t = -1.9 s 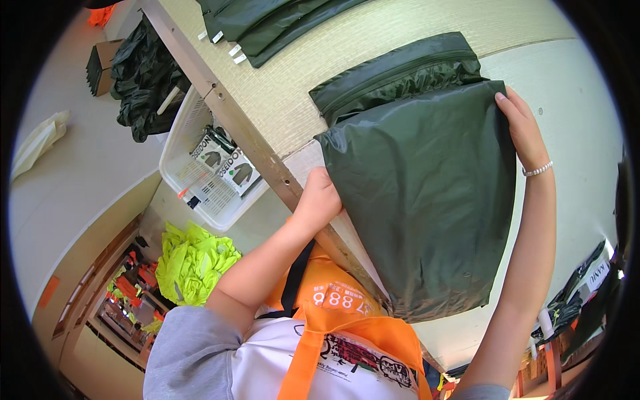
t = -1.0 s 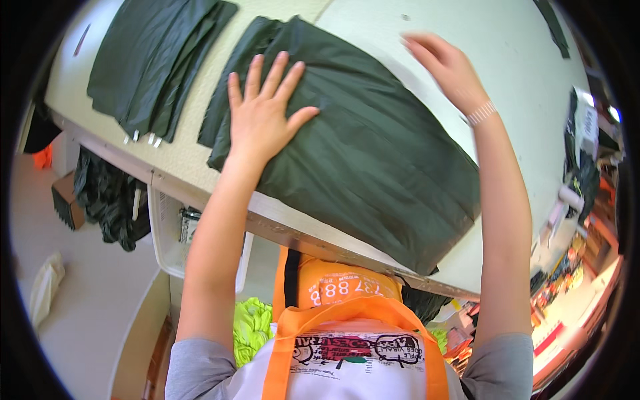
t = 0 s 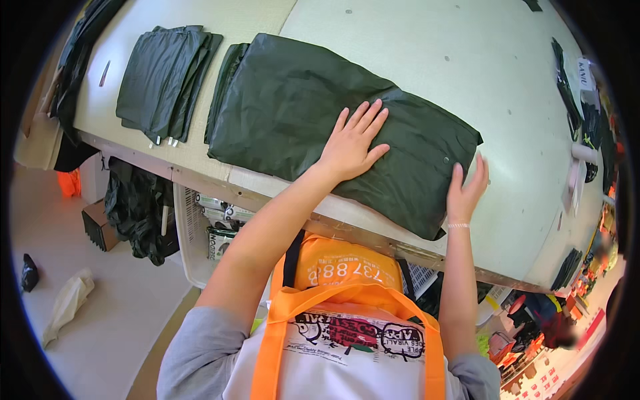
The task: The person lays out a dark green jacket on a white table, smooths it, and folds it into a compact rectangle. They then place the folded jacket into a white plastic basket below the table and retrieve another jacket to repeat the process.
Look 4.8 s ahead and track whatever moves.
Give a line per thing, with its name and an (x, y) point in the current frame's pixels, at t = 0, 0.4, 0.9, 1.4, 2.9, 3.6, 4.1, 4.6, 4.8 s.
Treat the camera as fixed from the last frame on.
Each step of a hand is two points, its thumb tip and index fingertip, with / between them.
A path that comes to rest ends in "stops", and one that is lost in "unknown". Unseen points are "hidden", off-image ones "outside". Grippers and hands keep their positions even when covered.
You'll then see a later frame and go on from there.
dark green jacket: (345, 135) (359, 146) (327, 131) (339, 128) (362, 170) (361, 163) (353, 189) (337, 155) (305, 98)
left hand: (389, 150)/(388, 113) (376, 146)/(382, 115) (345, 147)/(354, 133) (327, 140)/(339, 136) (313, 239)/(305, 225) (338, 180)/(329, 149) (316, 213)/(298, 209) (314, 190)/(285, 178) (308, 151)/(296, 139)
right hand: (449, 160)/(471, 146) (459, 195)/(476, 158) (357, 83)/(362, 54) (400, 105)/(401, 110) (410, 235)/(417, 233) (370, 173)/(376, 145) (385, 206)/(409, 186) (353, 190)/(374, 151) (280, 144)/(314, 103)

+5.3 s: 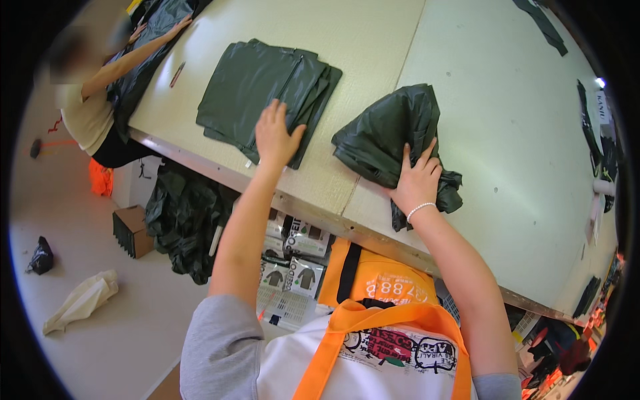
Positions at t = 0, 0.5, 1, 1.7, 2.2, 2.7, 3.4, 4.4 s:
dark green jacket: (400, 145) (488, 216) (454, 256) (461, 208) (460, 250) (466, 247) (474, 243) (451, 205)
green zip pouch with printed front: (262, 98) (392, 134) (451, 167) (488, 159) (480, 191) (481, 185) (506, 206) (481, 179)
left hand: (305, 127)/(294, 110) (417, 197)/(418, 173) (445, 195)/(445, 192) (425, 175)/(420, 180) (432, 265)/(425, 256) (480, 256)/(488, 250) (439, 235)/(459, 214) (442, 223)/(447, 217)
right hand: (392, 186)/(408, 146) (476, 243)/(490, 222) (455, 304)/(471, 275) (462, 228)/(470, 217) (472, 230)/(477, 226) (459, 226)/(465, 215) (498, 206)/(504, 195) (463, 222)/(461, 212)

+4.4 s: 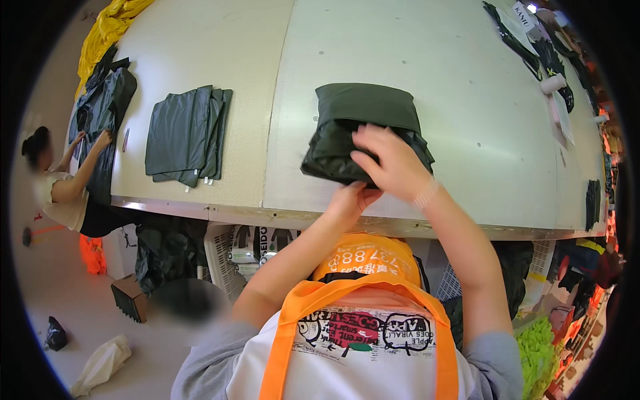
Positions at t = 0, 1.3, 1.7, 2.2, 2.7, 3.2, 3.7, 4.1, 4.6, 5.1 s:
dark green jacket: (355, 155) (403, 152) (415, 151) (429, 162) (424, 171) hidden hidden hidden hidden hidden
green zip pouch with printed front: (366, 115) (386, 116) (392, 116) (396, 121) (397, 142) (399, 147) (413, 160) (411, 174) (406, 174) (405, 175)
left hand: (363, 179)/(370, 172) (396, 155)/(429, 140) (405, 167)/(424, 133) (409, 159)/(435, 146) (415, 183)/(436, 177) (425, 172)/(438, 159) (418, 218)/(423, 213) (437, 197)/(448, 188) (446, 193)/(452, 170) (432, 193)/(445, 170)
right hand: (358, 160)/(360, 155) (396, 192)/(389, 176) (424, 191)/(437, 181) (412, 184)/(412, 182) (411, 218)/(408, 212) (400, 228)/(398, 226) (427, 227)/(425, 226) (441, 220)/(445, 214) (452, 201)/(455, 193) (437, 198)/(442, 188)

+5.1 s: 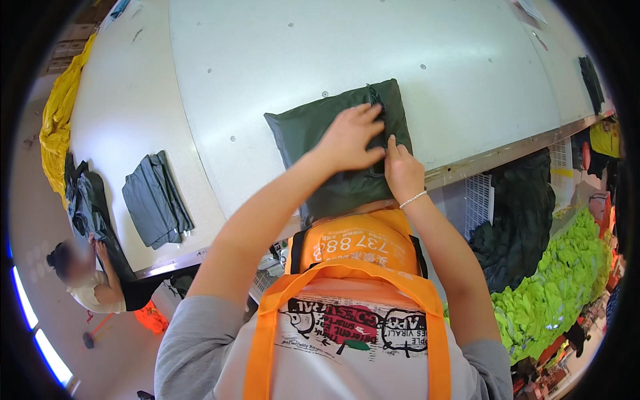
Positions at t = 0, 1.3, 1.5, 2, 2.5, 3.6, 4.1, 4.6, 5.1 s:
green zip pouch with printed front: (340, 148) (348, 156) (348, 158) (354, 162) (350, 155) (355, 157) (355, 138) (370, 162) (317, 310)
left hand: (379, 153)/(383, 120) (368, 116)/(361, 83) (368, 114)/(356, 83) (357, 87)/(357, 86) (358, 83)/(353, 85) (363, 83)/(356, 90) (404, 86)/(390, 87) (341, 201)/(298, 191) (312, 342)/(307, 341)
right hand: (390, 154)/(391, 139) (378, 102)/(376, 99) (372, 105)/(373, 104) (367, 85)/(365, 82) (388, 109)/(386, 103) (397, 122)/(395, 121) (428, 186)/(425, 179) (408, 148)/(417, 139) (319, 304)/(306, 282)

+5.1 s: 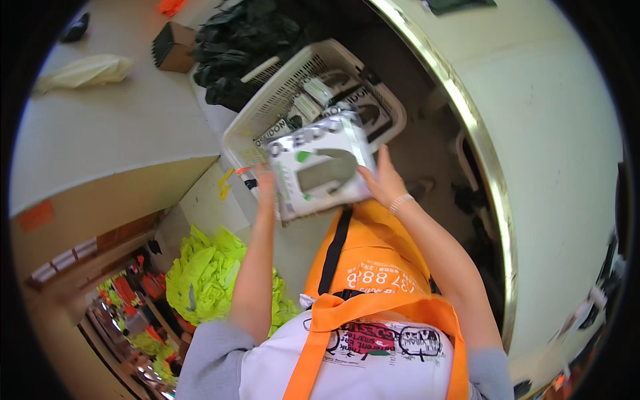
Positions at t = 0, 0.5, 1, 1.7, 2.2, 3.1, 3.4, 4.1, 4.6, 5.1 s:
green zip pouch with printed front: (320, 166) (371, 153) hidden hidden hidden hidden hidden hidden hidden hidden
navy blue fabric strip: hidden hidden (463, 316) (465, 365) outside (451, 318) (479, 283) (499, 328) hidden hidden
left hand: (269, 174)/(258, 166) (355, 171)/(354, 164) (504, 305)/(521, 302) unknown
right hand: (362, 169)/(383, 146) (416, 266)/(421, 264) (428, 336)/(428, 336) (467, 377)/(467, 376) outside (461, 321)/(463, 317) (498, 291)/(501, 289) (514, 333)/(510, 344) (512, 331)/(510, 341) (471, 335)/(475, 341)

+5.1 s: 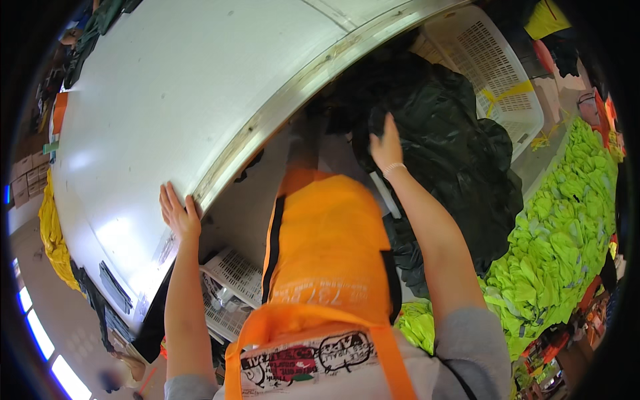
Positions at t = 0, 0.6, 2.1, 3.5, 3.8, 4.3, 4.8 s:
dark green jacket: (430, 145) (420, 164) hidden (256, 283) (236, 310) (330, 318) (78, 263)
left hand: (188, 196)/(167, 183) (186, 203)/(166, 188) (368, 280)/(399, 245) (181, 399)/(152, 380) (137, 391)/(126, 389) outside (51, 337)/(50, 333)
right hand: (374, 135)/(390, 114) (434, 155)/(437, 142) unknown

